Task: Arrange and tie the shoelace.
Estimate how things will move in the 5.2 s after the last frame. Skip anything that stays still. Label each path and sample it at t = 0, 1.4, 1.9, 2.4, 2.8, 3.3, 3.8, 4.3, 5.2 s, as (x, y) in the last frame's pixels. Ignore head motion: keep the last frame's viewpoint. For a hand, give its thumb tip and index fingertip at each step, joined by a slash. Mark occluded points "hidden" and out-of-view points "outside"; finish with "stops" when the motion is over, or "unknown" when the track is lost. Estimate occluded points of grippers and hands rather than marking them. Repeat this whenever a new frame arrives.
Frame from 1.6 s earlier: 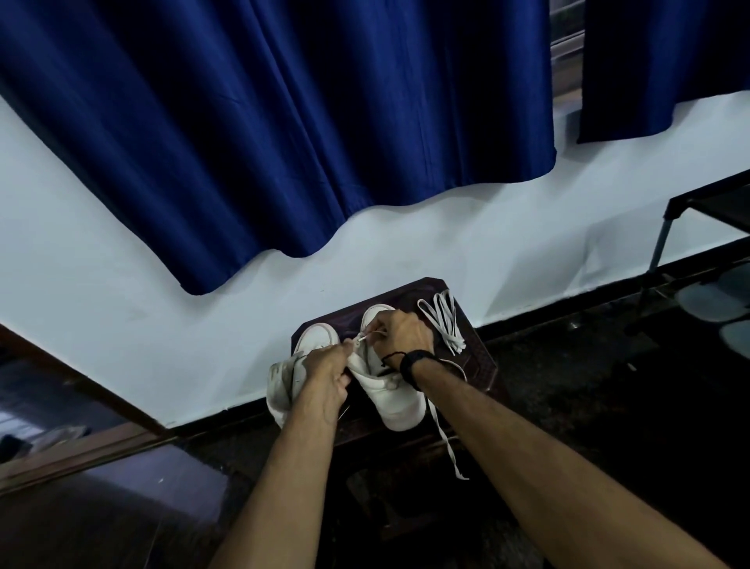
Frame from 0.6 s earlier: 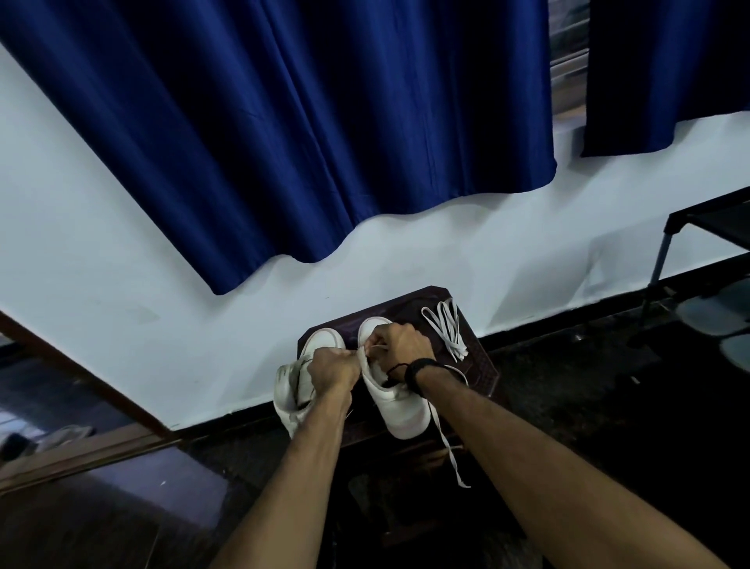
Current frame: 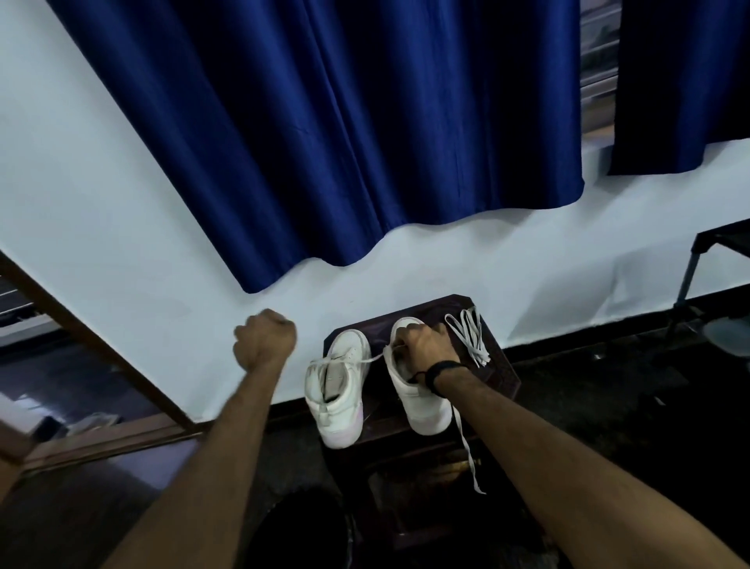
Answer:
white sneaker: (418, 382) (413, 380) (413, 377) (414, 379) (412, 385) (401, 390) stops
white shoelace in sneaker: (377, 357) (390, 346) (399, 344) (402, 345) (396, 351) (413, 335) (409, 345) (387, 345) (374, 358)
left hand: (272, 326)/(272, 320) (364, 345)/(366, 349) (365, 363)/(359, 363) (352, 358)/(353, 359) (349, 355)/(349, 355) (352, 328)/(360, 326) (368, 345)/(370, 360) (385, 319)/(375, 337) (356, 378)/(357, 369)
right hand: (402, 347)/(398, 341) (423, 343)/(417, 327) (411, 346)/(434, 369) (419, 352)/(447, 363) (424, 346)/(453, 362) (420, 309)/(411, 317) (438, 298)/(426, 303) (374, 333)/(374, 343) (387, 350)/(385, 344)

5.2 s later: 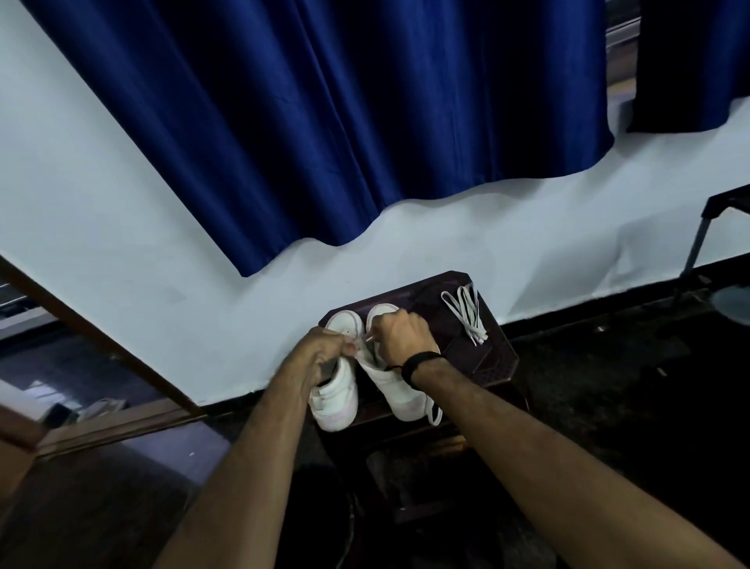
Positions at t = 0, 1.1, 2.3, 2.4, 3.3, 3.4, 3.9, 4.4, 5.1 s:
white sneaker: (393, 370) (397, 366) (396, 370) (395, 370) (392, 370) (391, 369) (392, 367) (393, 363) (387, 387)
white shoelace in sneaker: (368, 340) (364, 351) (352, 349) (362, 341) (365, 342) (366, 341) (359, 347) (369, 348) (354, 361)
left hand: (350, 361)/(351, 351) (355, 355)/(359, 353) (339, 345)/(333, 352) (340, 358)/(337, 359) (333, 352)/(332, 350) (351, 353)/(348, 350) (319, 369)/(319, 375) (360, 343)/(366, 341) (338, 288)/(342, 281)
right hand: (381, 331)/(379, 325) (364, 335)/(376, 335) (386, 311)/(393, 300) (390, 308)/(390, 292) (408, 331)/(404, 311) (409, 329)/(404, 312) (410, 334)/(413, 311) (409, 330)/(411, 312) (335, 314)/(323, 338)

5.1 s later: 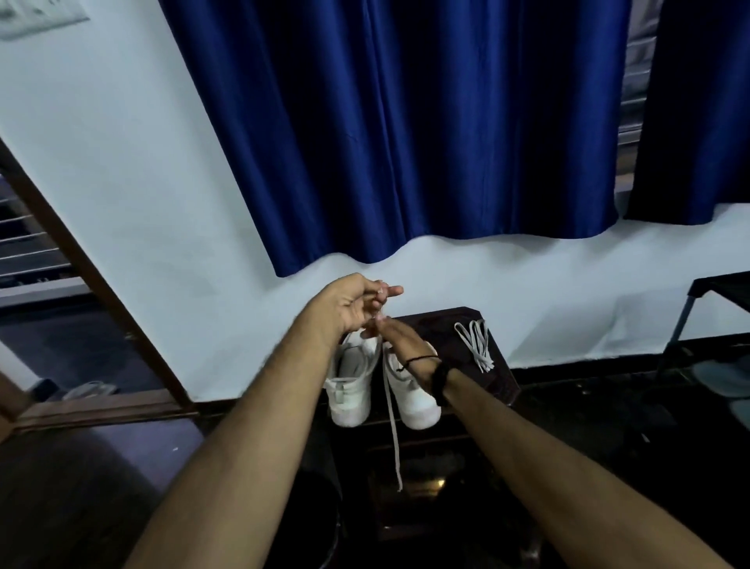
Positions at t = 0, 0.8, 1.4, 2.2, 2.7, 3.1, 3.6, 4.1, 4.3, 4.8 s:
white shoelace in sneaker: (386, 358) (391, 366) (423, 336) (426, 341) (430, 343) (432, 339) (438, 337) (451, 334) (448, 342) (443, 350)
left hand: (383, 294)/(388, 289) (429, 319)/(427, 340) (413, 338)/(418, 341) (415, 337)/(416, 337) (421, 339)/(416, 343) (419, 340)/(417, 344) (413, 351)/(407, 341) (396, 360)/(395, 337) (396, 362)/(396, 342) (403, 356)/(389, 337)
right hand: (377, 315)/(361, 334) (423, 324)/(427, 325) (426, 346)/(427, 351) (434, 350)/(430, 348) (426, 343)/(425, 345) (431, 342)/(425, 344) (462, 335)/(460, 336) (533, 279)/(533, 280) (493, 305)/(496, 310) (467, 369)/(471, 372)

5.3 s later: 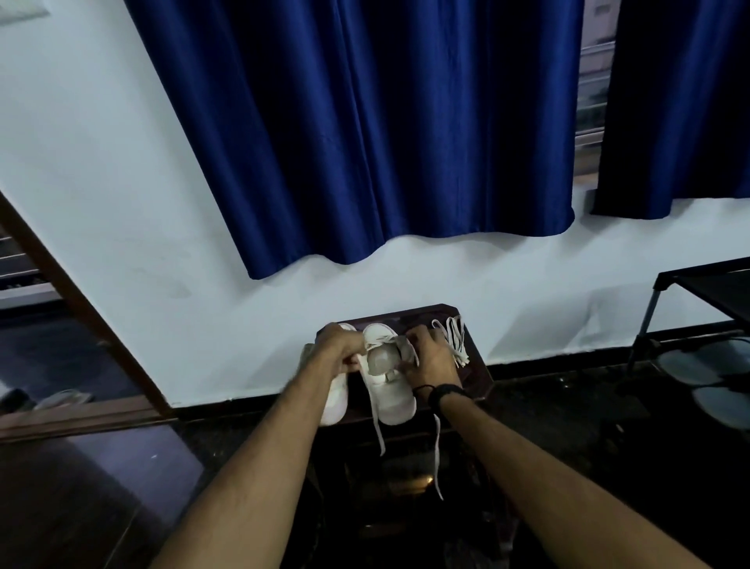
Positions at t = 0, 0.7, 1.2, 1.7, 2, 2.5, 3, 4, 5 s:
white shoelace in sneaker: (375, 348) (412, 363) (388, 342) (390, 344) (402, 340) (412, 342) stops
left hand: (362, 354)/(364, 347) (399, 305)/(409, 320) (395, 315)/(405, 320) (379, 340)/(383, 339) (392, 347)/(388, 343) (394, 338)/(394, 328) (395, 337)/(396, 337) (404, 332)/(398, 338) (399, 340)/(402, 337)
right hand: (402, 367)/(405, 342) (386, 329)/(387, 333) (396, 326)/(395, 325) (397, 343)/(404, 351) (402, 337)/(407, 350) (411, 344)/(409, 346) (415, 350)/(410, 353) (406, 349)/(404, 340) (406, 346)/(403, 336)

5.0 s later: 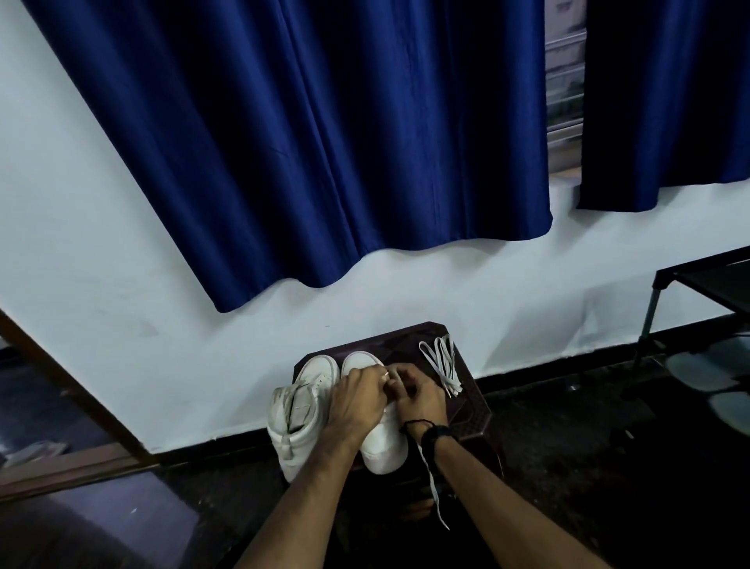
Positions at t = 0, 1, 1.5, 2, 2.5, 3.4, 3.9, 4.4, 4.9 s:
white shoelace in sneaker: (391, 377) (392, 372) (396, 367) (398, 369) (395, 375) (396, 379) (397, 374) (402, 368) (408, 402)
left hand: (380, 375)/(385, 370) (389, 376)/(388, 383) (384, 369)/(384, 370) (387, 384)/(362, 364) (363, 394)/(352, 383) (364, 402)/(364, 377) (364, 403)/(362, 379) (364, 403)/(361, 379) (392, 383)/(387, 381)
right hand: (390, 380)/(385, 369) (394, 375)/(387, 370) (399, 369)/(392, 370) (446, 320)/(438, 322) (441, 339)/(445, 357) (407, 386)/(406, 387) (420, 368)/(417, 371) (427, 333)/(422, 347) (415, 417)/(413, 430)

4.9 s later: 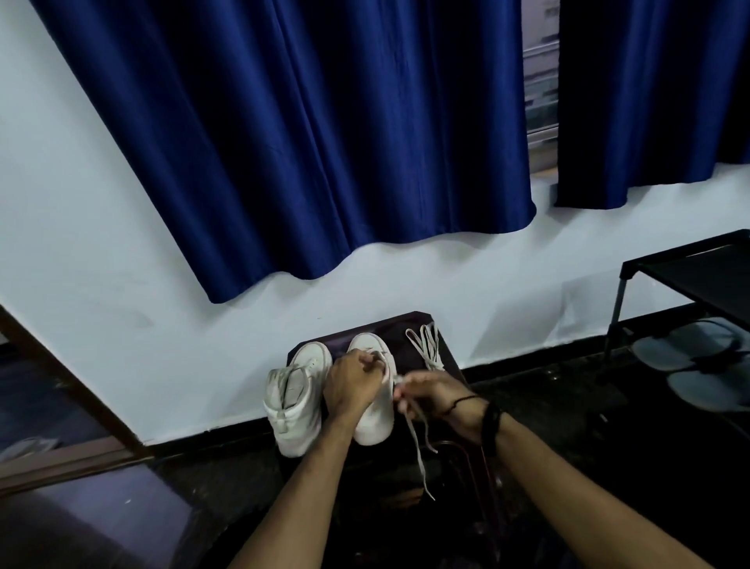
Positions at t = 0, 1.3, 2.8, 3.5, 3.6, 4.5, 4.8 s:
white shoelace in sneaker: (393, 378) (392, 383) (388, 359) (391, 363) (387, 374) (347, 359) (342, 363)
left hand: (378, 362)/(374, 361) (382, 356)/(369, 358) (386, 368)/(369, 356) (378, 363)/(383, 377) (362, 368)/(367, 383) (342, 361)/(347, 365) (326, 377)/(333, 372)
right hand: (399, 389)/(396, 400) (401, 402)/(395, 425) (405, 359)/(407, 375) (410, 313)/(396, 316) (397, 335)/(391, 346) (357, 349)/(352, 355) (347, 358)/(357, 361)

